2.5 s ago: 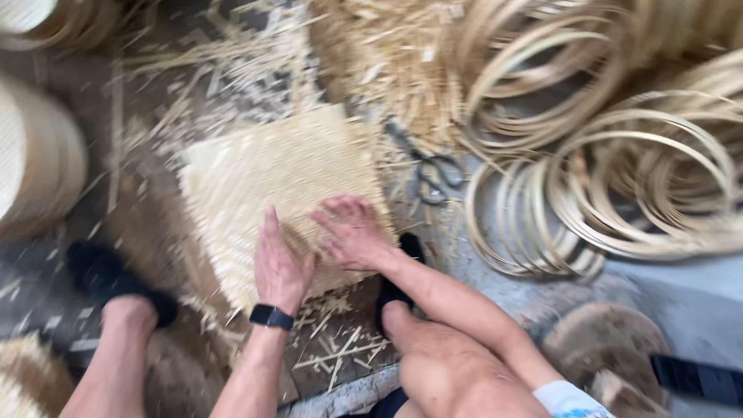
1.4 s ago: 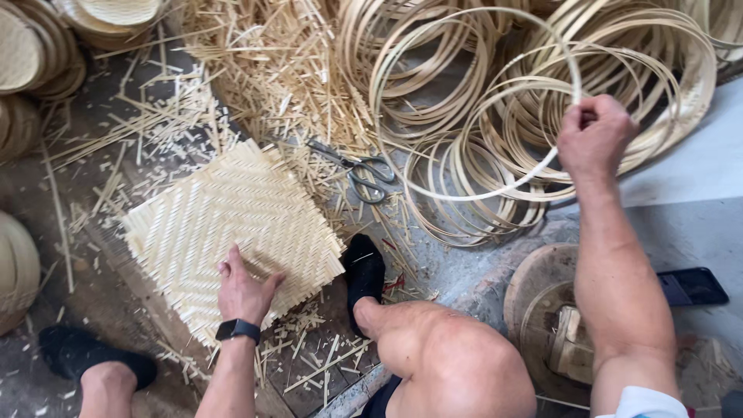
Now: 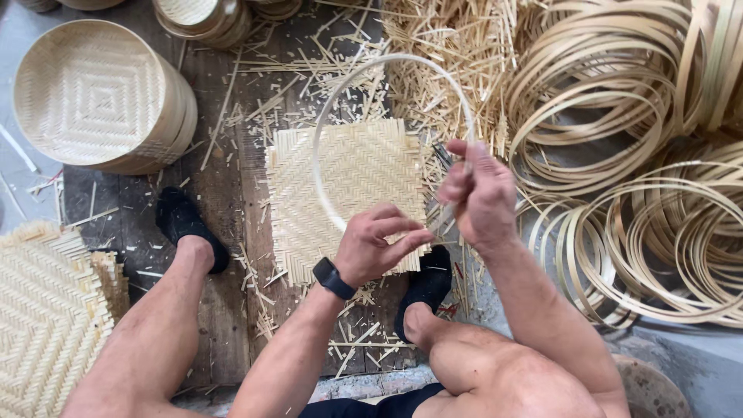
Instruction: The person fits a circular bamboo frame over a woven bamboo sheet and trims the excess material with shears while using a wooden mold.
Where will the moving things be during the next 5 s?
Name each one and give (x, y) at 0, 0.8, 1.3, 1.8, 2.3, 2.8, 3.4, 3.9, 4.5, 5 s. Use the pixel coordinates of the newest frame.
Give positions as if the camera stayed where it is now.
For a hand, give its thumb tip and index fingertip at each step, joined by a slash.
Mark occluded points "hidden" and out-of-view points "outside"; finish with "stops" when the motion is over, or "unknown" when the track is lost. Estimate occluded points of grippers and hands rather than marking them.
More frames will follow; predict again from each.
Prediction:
woven bamboo sheet: (345, 200) (345, 200) (345, 200) (345, 200) (345, 200) (345, 200) (382, 199) (379, 189) stops
circular bamboo hoop: (394, 151) (360, 141) (357, 191) (358, 186) (367, 199) (369, 198) (384, 211) (382, 199) (377, 194) (377, 193)
left hand: (415, 237)/(410, 223) (253, 156)/(270, 168) (293, 207)/(284, 197) (296, 204)/(291, 200) (311, 208)/(304, 204) (316, 206)/(309, 202) (372, 143)/(371, 132) (368, 128)/(367, 123) (371, 118)/(364, 128) (370, 120)/(362, 135)
right hand: (484, 148)/(450, 148) (472, 111)/(460, 94) (418, 185)/(421, 169) (417, 181)/(421, 176) (430, 182)/(433, 178) (433, 179)/(439, 178) (371, 252)/(363, 228) (371, 241)/(361, 222) (386, 128)/(387, 132) (413, 132)/(415, 161)

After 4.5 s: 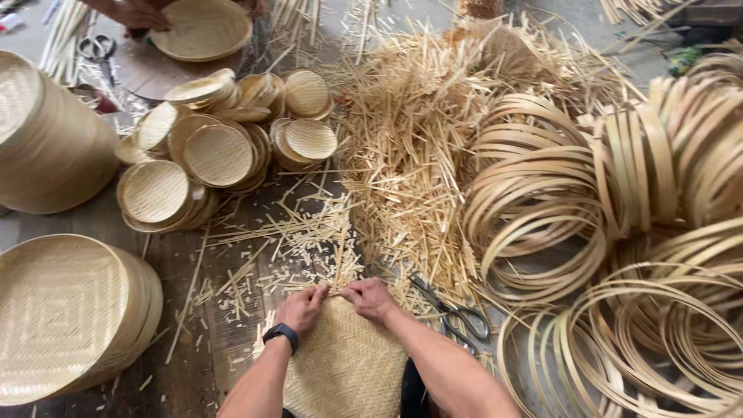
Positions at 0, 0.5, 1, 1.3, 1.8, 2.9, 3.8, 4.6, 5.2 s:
woven bamboo sheet: (341, 358) (341, 352) (336, 362) (333, 371) (342, 365) (332, 372) (324, 367) (323, 372) (324, 376)
circular bamboo hoop: (342, 362) (344, 356) (337, 362) (332, 371) (336, 368) (325, 371) (321, 358) (319, 365) (321, 366)
metal shears: (453, 315) (453, 315) (453, 315) (453, 315) (453, 315) (453, 315) (453, 315) (424, 349) (390, 336)
left hand: (326, 287)/(322, 294) (327, 283)/(323, 295) (293, 306)/(285, 318) (280, 311)/(280, 320) (279, 327)/(279, 339) (248, 367)/(262, 376) (331, 340)/(284, 335) (356, 378)/(333, 330) (351, 397)/(346, 340)
right hand: (342, 291)/(343, 294) (368, 288)/(377, 311) (369, 293)/(377, 321) (362, 294)/(368, 319) (369, 302)/(380, 314) (378, 367)/(383, 364) (420, 342)/(429, 328) (419, 363)/(433, 349) (387, 337)/(400, 325)

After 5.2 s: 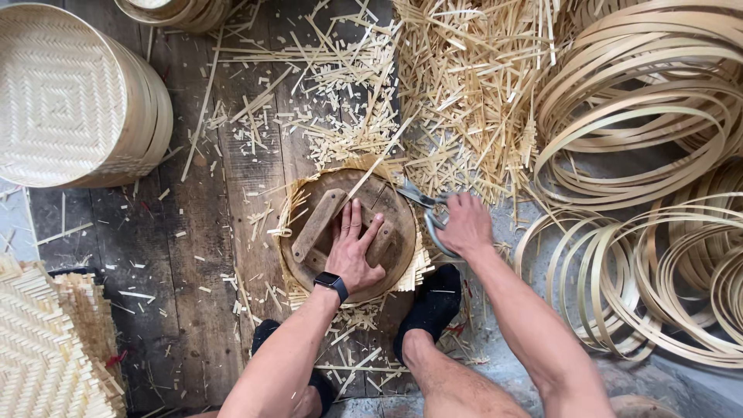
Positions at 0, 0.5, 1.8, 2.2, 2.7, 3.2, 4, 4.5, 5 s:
woven bamboo sheet: (353, 230) (347, 236) (347, 235) (344, 238) (339, 239) (343, 233) (342, 229) (342, 229) (348, 232)
left hand: (379, 269)/(383, 214) (358, 277)/(388, 233) (365, 289)/(365, 233) (343, 295)/(363, 245) (379, 261)/(349, 207) (379, 272)/(374, 211) (368, 273)/(361, 217) (384, 268)/(358, 218) (371, 288)/(366, 231)
right hand: (429, 214)/(448, 204) (422, 216)/(445, 205) (440, 226)/(452, 216) (449, 235)/(455, 225) (445, 225)/(455, 220) (439, 229)/(457, 219) (455, 220)/(457, 223) (443, 229)/(454, 223) (445, 224)/(456, 223)

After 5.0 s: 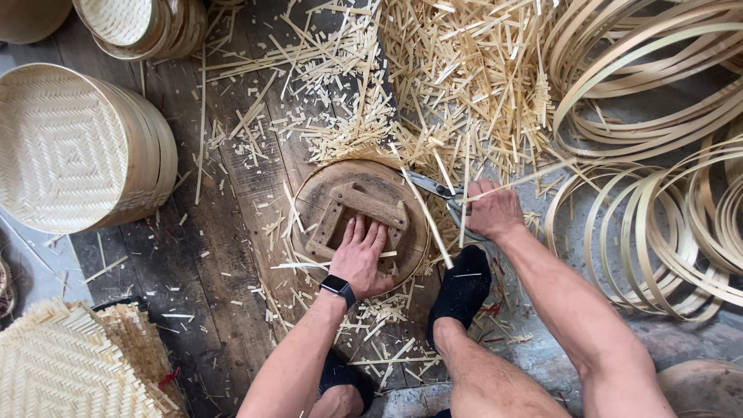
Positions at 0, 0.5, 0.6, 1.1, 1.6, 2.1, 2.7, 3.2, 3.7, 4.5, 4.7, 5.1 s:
circular bamboo hoop: (359, 229) (361, 228) (360, 228) (356, 229) (356, 232) (351, 229) (354, 227) (350, 226) (356, 220) (361, 200) stops
round wooden mold: (359, 228) (359, 229) (359, 228) (356, 230) (354, 232) (352, 232) (355, 232) (349, 229) (354, 222) (363, 201) stops
metal shears: (450, 195) (449, 196) (428, 188) (422, 187) (420, 185) (487, 183) (496, 185) stops
left hand: (390, 279)/(378, 222) (374, 286)/(383, 233) (379, 287)/(384, 233) (407, 244)/(358, 200) (392, 263)/(369, 206) (363, 169)/(358, 155) (403, 177)/(395, 171) (307, 181)/(300, 178) (290, 200)/(287, 215) (340, 266)/(336, 269) (317, 249)/(306, 248) (291, 204)/(296, 208)
right hand: (462, 202)/(473, 198) (457, 202)/(474, 194) (436, 196)/(455, 180) (433, 199)/(449, 177) (430, 198)/(450, 181) (506, 208)/(515, 188) (418, 226)/(424, 229) (414, 236)/(418, 236) (419, 234)/(424, 232) (428, 228)/(432, 227) (430, 226)/(439, 218) (383, 239)/(386, 225)

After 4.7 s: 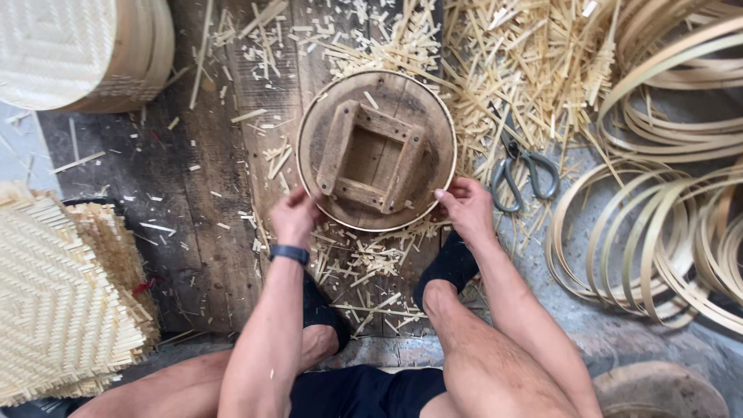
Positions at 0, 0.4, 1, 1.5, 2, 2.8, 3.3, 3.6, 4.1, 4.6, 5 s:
woven bamboo sheet: hidden hidden (388, 149) (308, 115) (367, 151) outside outside (7, 26) stops
circular bamboo hoop: (376, 150) (376, 151) (392, 149) (308, 115) (367, 151) outside outside (7, 26) stops
round wooden mold: (375, 152) (374, 154) (407, 169) (418, 178) (397, 171) (362, 159) stops
woven bamboo sheet: (44, 296) (44, 296) (44, 296) (44, 296) (44, 296) (44, 296) (44, 296) (44, 296) (14, 298) outside outside
left hand: (316, 192)/(304, 189) (297, 138)/(300, 144) (350, 201)/(338, 146) (172, 70)/(204, 115) (358, 106)/(335, 90) (105, 88)/(128, 74) (94, 106)/(87, 72) (81, 130)/(6, 79) (33, 306)/(45, 304) outside outside
right hand: (440, 190)/(450, 183) (397, 191)/(402, 177) (456, 163)/(417, 148) (470, 186)/(442, 173) (464, 214)/(462, 221) (453, 210)/(454, 212) (451, 209)/(453, 210) (454, 207)/(456, 209) (459, 212)/(461, 213) (461, 209)/(461, 207) (464, 201)/(460, 200)

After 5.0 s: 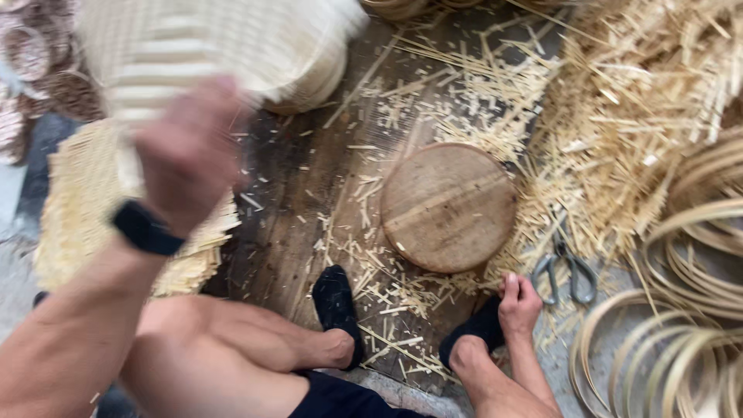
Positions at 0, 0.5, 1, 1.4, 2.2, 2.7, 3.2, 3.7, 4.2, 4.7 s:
woven bamboo sheet: (209, 52) (460, 217) (457, 216) (496, 237) (447, 200) (428, 190) (431, 187) (457, 219) stops
circular bamboo hoop: hidden hidden hidden hidden outside outside outside outside outside (537, 303)
left hand: (214, 113)/(230, 106) (415, 223)/(407, 201) (397, 201)/(385, 199) (467, 272)/(469, 267) (390, 194)/(376, 187) (387, 186)/(372, 179) (389, 183)/(357, 154) (484, 204)/(475, 178) (515, 238)/(515, 253) (401, 169)/(402, 201)
right hand: (512, 275)/(506, 275) (509, 262)/(510, 257) (448, 253)/(466, 220) (447, 253)/(463, 223) (495, 256)/(519, 230) outside outside outside outside (742, 268)/(702, 298)

